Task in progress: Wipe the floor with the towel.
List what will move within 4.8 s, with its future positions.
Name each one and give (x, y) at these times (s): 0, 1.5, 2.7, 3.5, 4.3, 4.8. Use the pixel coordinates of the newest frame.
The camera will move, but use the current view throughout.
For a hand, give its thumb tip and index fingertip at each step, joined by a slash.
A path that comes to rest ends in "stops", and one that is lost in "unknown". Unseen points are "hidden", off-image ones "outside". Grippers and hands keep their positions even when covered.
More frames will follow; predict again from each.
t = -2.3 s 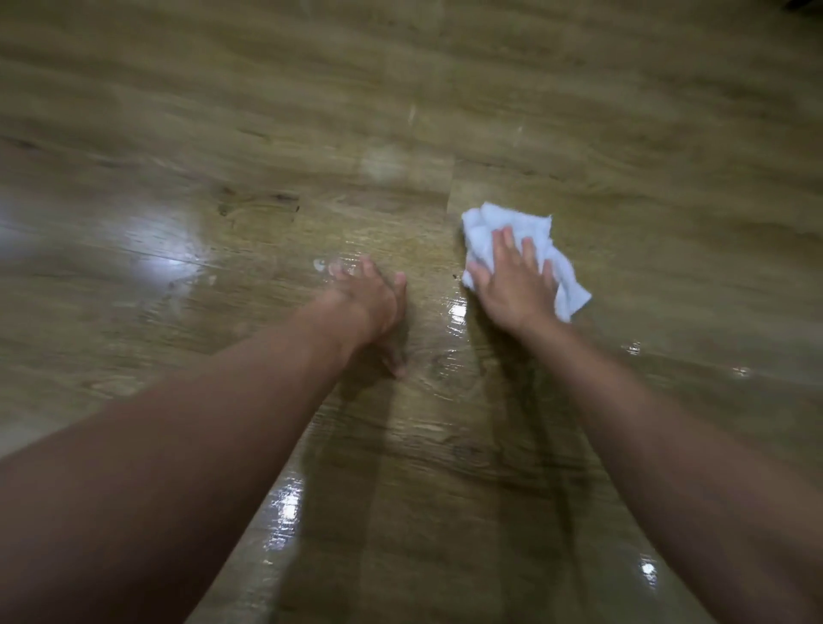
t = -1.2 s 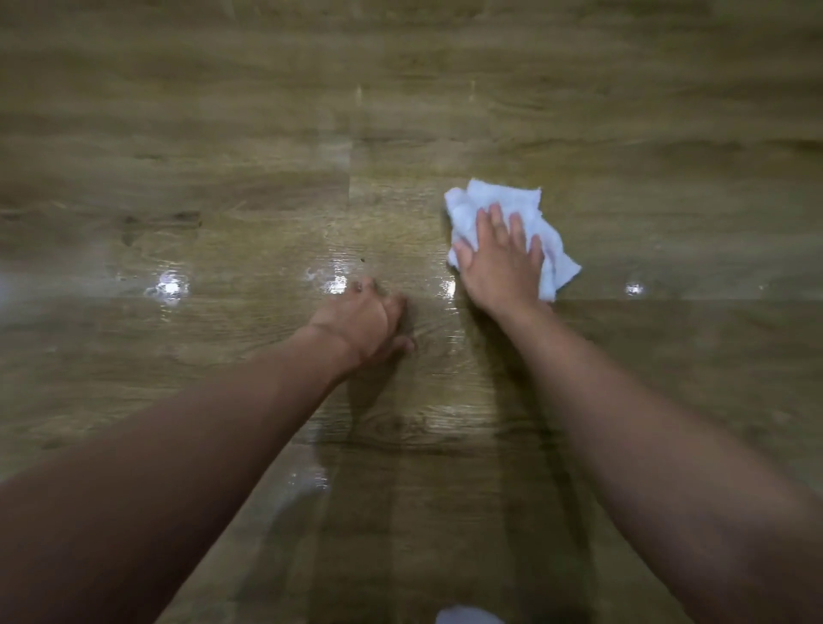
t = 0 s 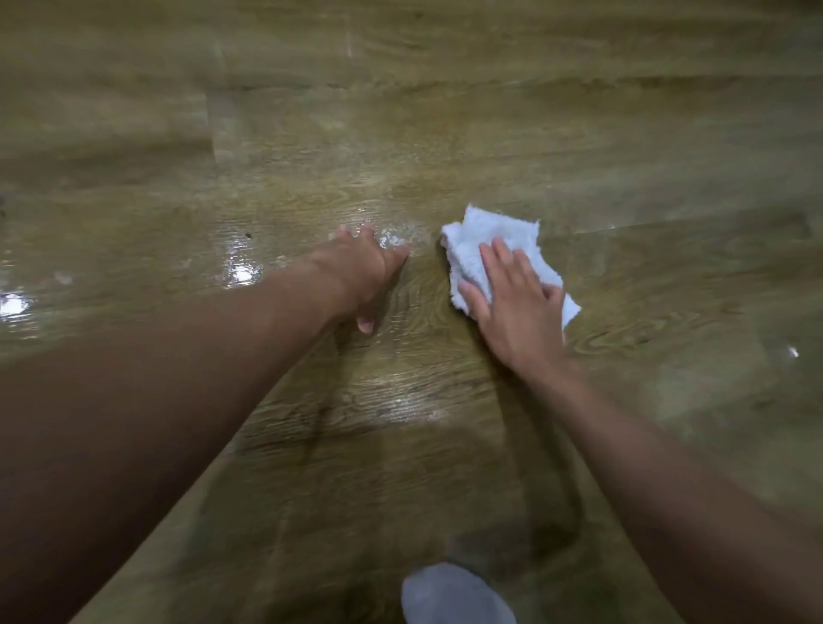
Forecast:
small white towel: (502, 268) (301, 338) (46, 329) (5, 121) (16, 143) outside
left hand: (357, 328)/(405, 243) (182, 378)/(117, 290) outside outside outside outside
right hand: (467, 283)/(489, 245) (264, 388)/(259, 335) (11, 397)/outside outside outside outside

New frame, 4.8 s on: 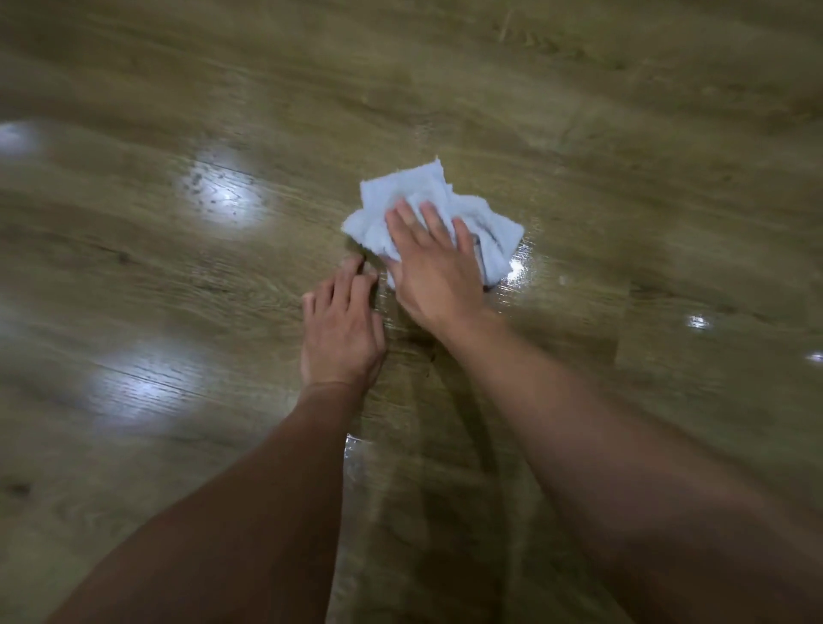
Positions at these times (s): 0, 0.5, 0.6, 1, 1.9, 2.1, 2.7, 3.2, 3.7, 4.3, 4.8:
small white towel: (432, 228) (452, 204) (468, 252) (515, 218) (677, 266) (684, 299) (721, 378) (782, 381) outside outside outside
left hand: (370, 314)/(369, 283) (369, 313)/(370, 277) (370, 313)/(372, 275) (373, 303)/(376, 264) (591, 369)/(570, 271) (589, 369)/(593, 267) (581, 363)/(638, 265) (686, 398)/(688, 290) (691, 407)/(719, 301) (760, 428)/(791, 310) (767, 436)/(797, 310)
right hand: (391, 259)/(395, 214) (406, 221)/(416, 181) (422, 276)/(431, 229) (470, 226)/(482, 188) (633, 268)/(651, 230) (644, 301)/(659, 263) (679, 396)/(685, 352) (739, 394)/(746, 350) (787, 363)/(797, 325) outside outside

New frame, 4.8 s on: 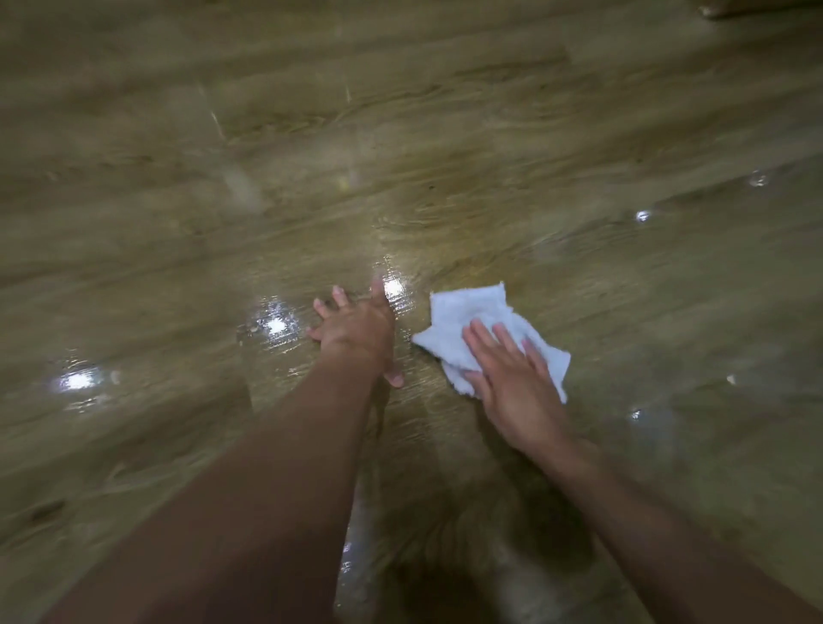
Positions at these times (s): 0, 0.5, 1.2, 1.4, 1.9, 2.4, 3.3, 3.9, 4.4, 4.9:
small white towel: (489, 344) (501, 367) (314, 369) (314, 322) (156, 340) (64, 283) (25, 251) (0, 225) outside (34, 202)
left hand: (401, 385)/(373, 273) (402, 381)/(376, 283) (221, 359)/(235, 334) (130, 337)/(124, 326) (83, 346)/(93, 329) (22, 307)/(36, 303) outside outside outside outside
right hand: (471, 369)/(464, 331) (471, 393)/(474, 353) (299, 406)/(292, 365) (280, 356)/(290, 316) (120, 379)/(103, 343) (69, 280)/(62, 255) (10, 290)/outside outside outside (32, 223)/outside

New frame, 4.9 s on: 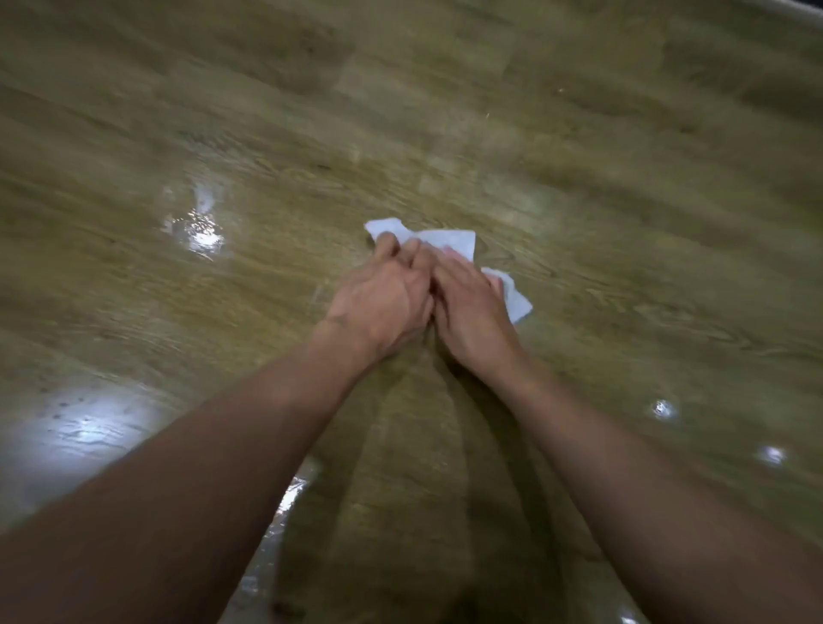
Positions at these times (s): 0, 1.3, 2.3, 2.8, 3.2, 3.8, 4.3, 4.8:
small white towel: (447, 270) (595, 241) (658, 273) (752, 306) (780, 343) outside outside outside
left hand: (424, 276)/(420, 238) (495, 312)/(474, 210) (499, 315)/(476, 211) (630, 404)/(637, 293) (626, 395)/(655, 286) (645, 377)/(687, 331) (701, 448)/(725, 345) (729, 395)/(774, 340)
right hand: (432, 289)/(417, 247) (554, 241)/(574, 199) (637, 264)/(658, 238) (736, 295)/(753, 264) (753, 346)/(759, 311) outside outside outside

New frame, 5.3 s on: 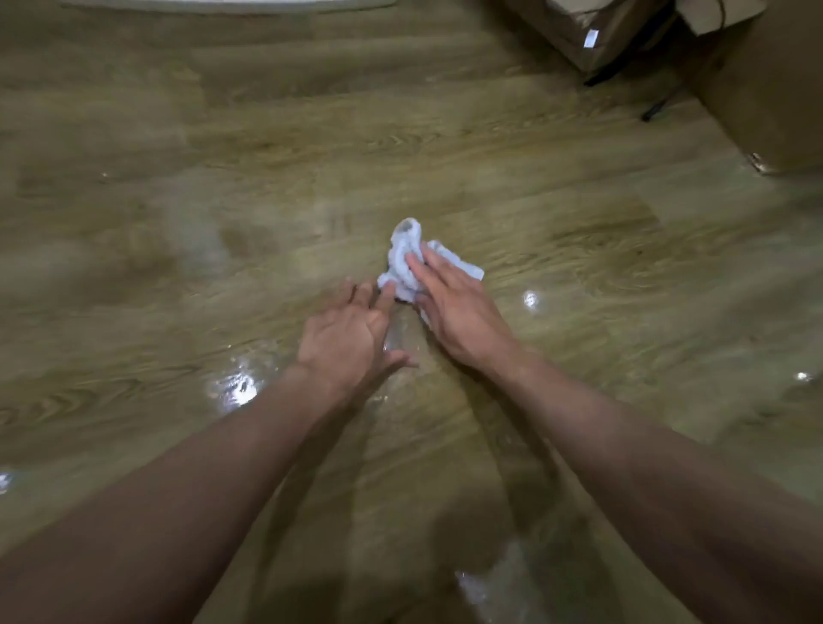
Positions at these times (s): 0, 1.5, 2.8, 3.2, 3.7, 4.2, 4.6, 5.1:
small white towel: (424, 270) (201, 330) (10, 332) outside (56, 218) (203, 215) (360, 148) (450, 155)
left hand: (420, 356)/(387, 275) (173, 403)/(110, 339) outside outside (72, 393)/outside (209, 366)/(159, 302) (230, 371)/(199, 269) (235, 368)/(226, 235)
right hand: (421, 295)/(414, 255) (187, 365)/(153, 319) (3, 360)/outside outside (44, 237)/(9, 197) (191, 240)/(162, 208) (346, 164)/(343, 131) (440, 168)/(442, 138)

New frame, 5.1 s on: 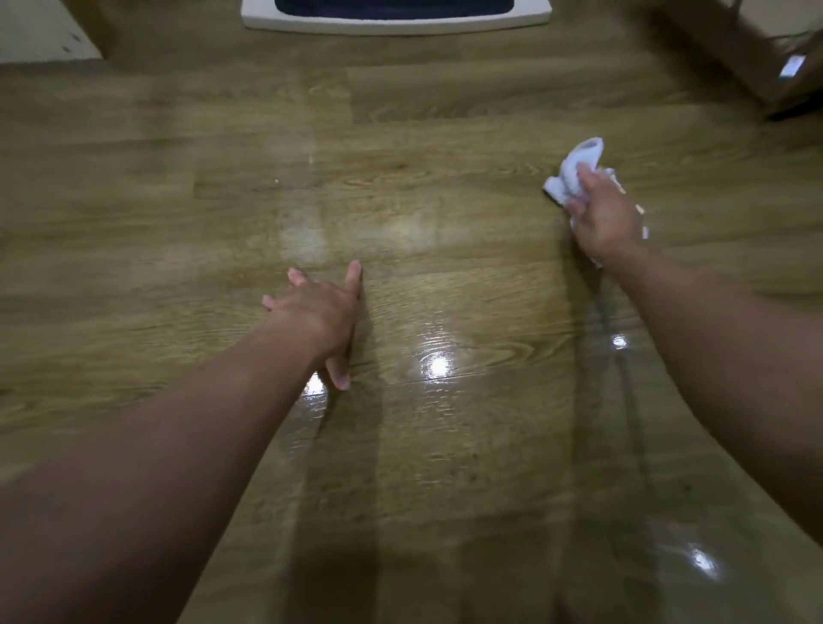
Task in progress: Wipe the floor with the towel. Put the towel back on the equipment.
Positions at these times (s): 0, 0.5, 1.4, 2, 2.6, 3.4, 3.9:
small white towel: (592, 190) (577, 238) hidden hidden hidden hidden hidden
right hand: (577, 204)/(584, 172) (561, 248)/(579, 223) unknown

